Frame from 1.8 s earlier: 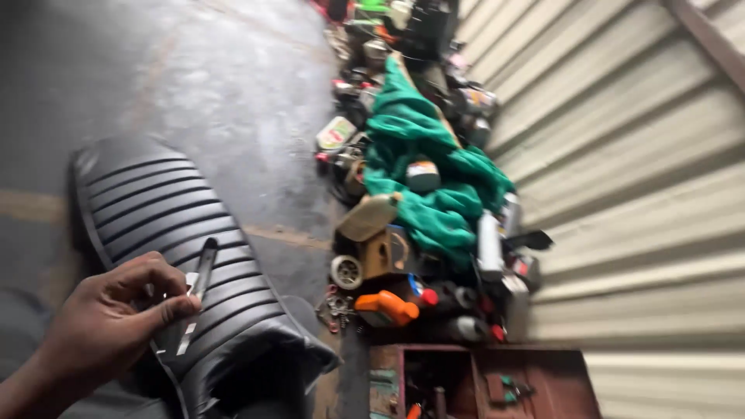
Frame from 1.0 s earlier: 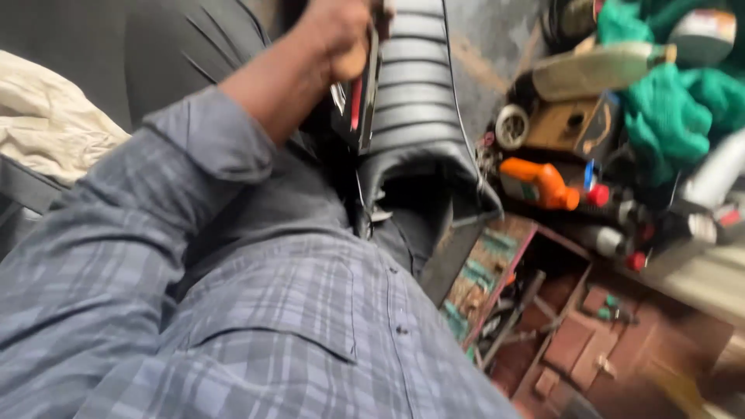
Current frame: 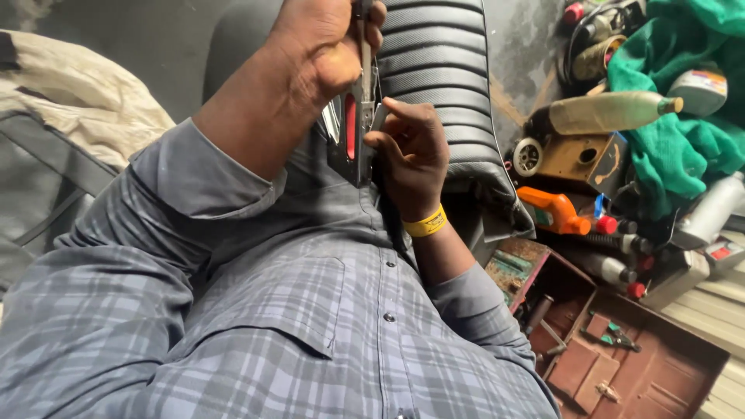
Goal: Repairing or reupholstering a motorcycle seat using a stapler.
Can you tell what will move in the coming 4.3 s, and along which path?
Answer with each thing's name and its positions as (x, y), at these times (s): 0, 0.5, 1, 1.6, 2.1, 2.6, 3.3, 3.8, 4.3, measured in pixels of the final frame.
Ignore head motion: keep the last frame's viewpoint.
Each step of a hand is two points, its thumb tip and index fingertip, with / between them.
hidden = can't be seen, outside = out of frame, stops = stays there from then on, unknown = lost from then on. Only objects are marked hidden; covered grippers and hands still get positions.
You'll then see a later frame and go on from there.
black ribbed motorcycle seat: (440, 81) (440, 81) (440, 81) (440, 81) (440, 81) (427, 113) (436, 118) (438, 122) (439, 126)
silver and red staple gun: (356, 111) (345, 108) (354, 115) (418, 127) (487, 262) (445, 275) (497, 253) (503, 245) (485, 242)
left hand: outside outside/(327, 0) (357, 37)/(367, 65) (423, 53)/(432, 92) (507, 192)/(500, 194) (503, 221)/(504, 219) (505, 220)/(512, 214) (504, 221)/(516, 219) (494, 217)/(519, 215)
right hand: (368, 131)/(390, 103) (336, 183)/(357, 134) (359, 166)/(373, 129) (430, 195)/(459, 163) (469, 273)/(474, 264) (446, 275)/(443, 274) (495, 259)/(502, 246) (498, 255)/(509, 237) (485, 245)/(494, 245)

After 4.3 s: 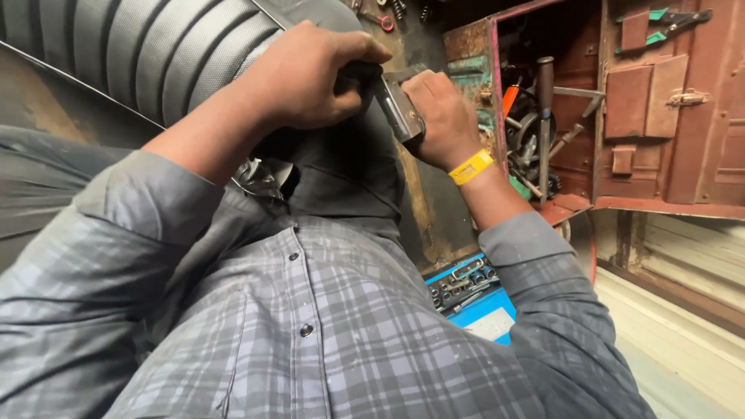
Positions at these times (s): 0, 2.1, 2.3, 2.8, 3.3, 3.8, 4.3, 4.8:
black ribbed motorcycle seat: (163, 56) hidden (236, 77) (241, 49) (257, 20) (239, 22) (231, 15) (237, 9)
silver and red staple gun: (399, 105) (440, 119) (435, 138) (419, 108) (428, 134) (338, 115) (278, 108) (285, 97)
right hand: (402, 108)/(413, 98) (427, 131)/(442, 128) (432, 149)/(441, 148) (436, 116)/(431, 108) (426, 140)/(424, 144) (380, 90)/(345, 93) (312, 87)/(272, 94) (318, 83)/(276, 84)

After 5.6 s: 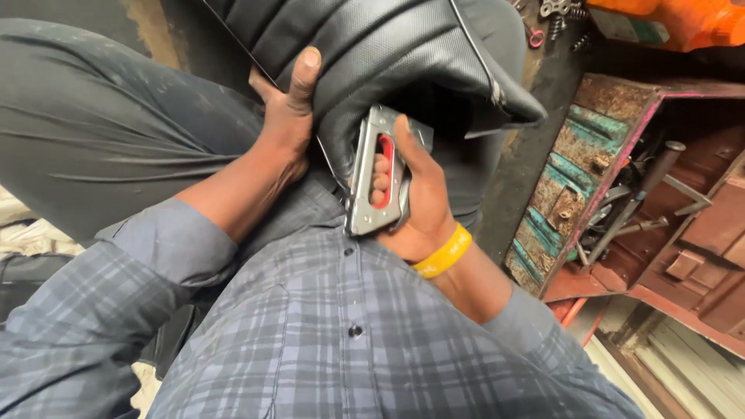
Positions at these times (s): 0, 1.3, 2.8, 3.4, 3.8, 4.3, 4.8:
black ribbed motorcycle seat: (355, 41) (353, 19) (336, 42) (333, 25) (250, 33) (186, 3) outside
silver and red staple gun: (384, 171) (485, 226) (482, 273) stops
left hand: (314, 62)/(259, 49) (366, 115)/(347, 14) outside outside outside outside outside
right hand: (417, 119)/(381, 148) (472, 244)/(498, 235) (489, 106)/(499, 76) (486, 95)/(507, 74) (324, 256)/(337, 274) (272, 238)/(346, 269) unknown

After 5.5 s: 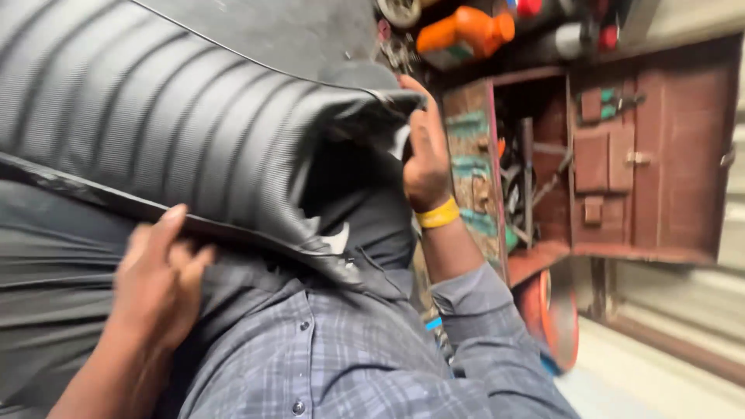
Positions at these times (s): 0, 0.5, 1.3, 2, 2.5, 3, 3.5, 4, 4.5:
black ribbed motorcycle seat: (175, 128) (138, 97) (151, 117) (127, 105) (138, 99) (170, 86) (147, 104) (141, 124) (140, 125)
pink-handled scissors: hidden hidden hidden hidden hidden (383, 70) (427, 111) (397, 177) (387, 173)
left hand: (168, 208)/(186, 207) (360, 135)/(373, 108) (385, 127)/(367, 116) (351, 125)/(362, 105) (363, 126)/(352, 113) (344, 106)/(342, 103) (337, 105)/(348, 101) (359, 136)/(361, 108) (364, 138)/(357, 107)
right hand: (438, 112)/(416, 85) (391, 149)/(397, 113) (370, 139)/(399, 109) (393, 143)/(402, 110) (407, 140)/(412, 106) (396, 75)/(382, 54) (426, 127)/(428, 120) (401, 196)/(410, 195) (388, 193)/(400, 196)

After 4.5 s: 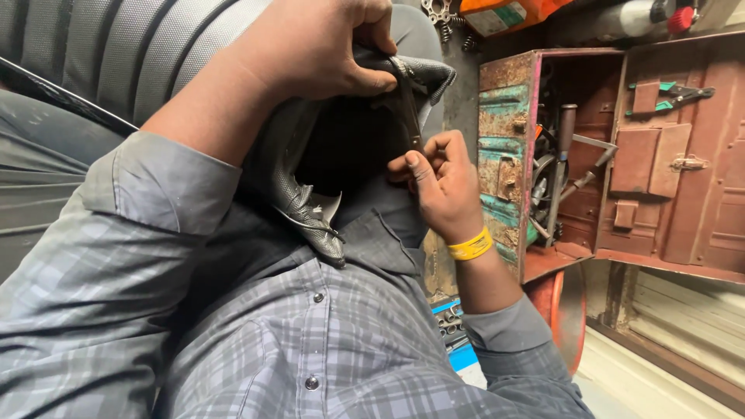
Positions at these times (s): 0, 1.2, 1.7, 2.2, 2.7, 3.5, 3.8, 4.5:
black ribbed motorcycle seat: (122, 58) (123, 61) (129, 71) (121, 66) (114, 64) (115, 52) (103, 61) (114, 56)
pink-handled scissors: (411, 130) (414, 124) (422, 114) (420, 116) (414, 124) (411, 113) (420, 91) (421, 117)
left hand: (388, 87)/(381, 48) (387, 79)/(379, 42) (389, 81)/(382, 44) (387, 73)/(382, 43) (388, 68)/(381, 36) (384, 80)/(375, 52) (377, 82)/(385, 71) (379, 71)/(380, 48)
right hand: (410, 154)/(423, 158) (415, 146)/(428, 143) (419, 130)/(438, 136) (417, 132)/(423, 143) (418, 135)/(410, 146) (422, 128)/(417, 116) (438, 102)/(438, 83) (428, 133)/(419, 129)

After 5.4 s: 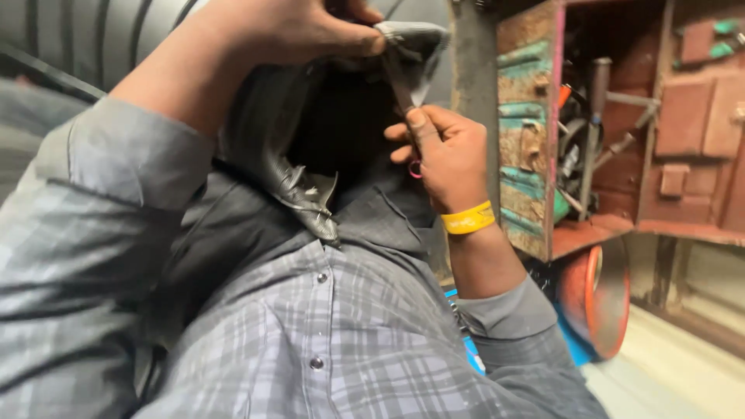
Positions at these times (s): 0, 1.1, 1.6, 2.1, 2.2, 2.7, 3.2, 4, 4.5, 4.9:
black ribbed motorcycle seat: (99, 33) (83, 40) (92, 41) (91, 40) (98, 37) (85, 38) (96, 30) (100, 34) (233, 76) (241, 92)
pink-handled scissors: (404, 102) (417, 79) (417, 85) (416, 77) (419, 81) (420, 72) (417, 80) (432, 77) (440, 110) (448, 138)
left hand: (375, 49)/(371, 29) (364, 41)/(371, 29) (372, 42)/(375, 38) (374, 52)/(377, 21) (374, 52)/(377, 20) (373, 51)/(377, 20) (370, 45)/(377, 21) (398, 38)/(372, 27) (362, 47)/(404, 33) (374, 46)/(392, 40)
right hand: (411, 113)/(399, 124) (437, 88)/(429, 82) (420, 109)/(419, 103) (423, 95)/(434, 85) (420, 95)/(434, 79) (423, 84)/(420, 92) (422, 91)/(420, 102) (431, 94)/(427, 105) (459, 100)/(473, 75) (367, 60)/(415, 13)

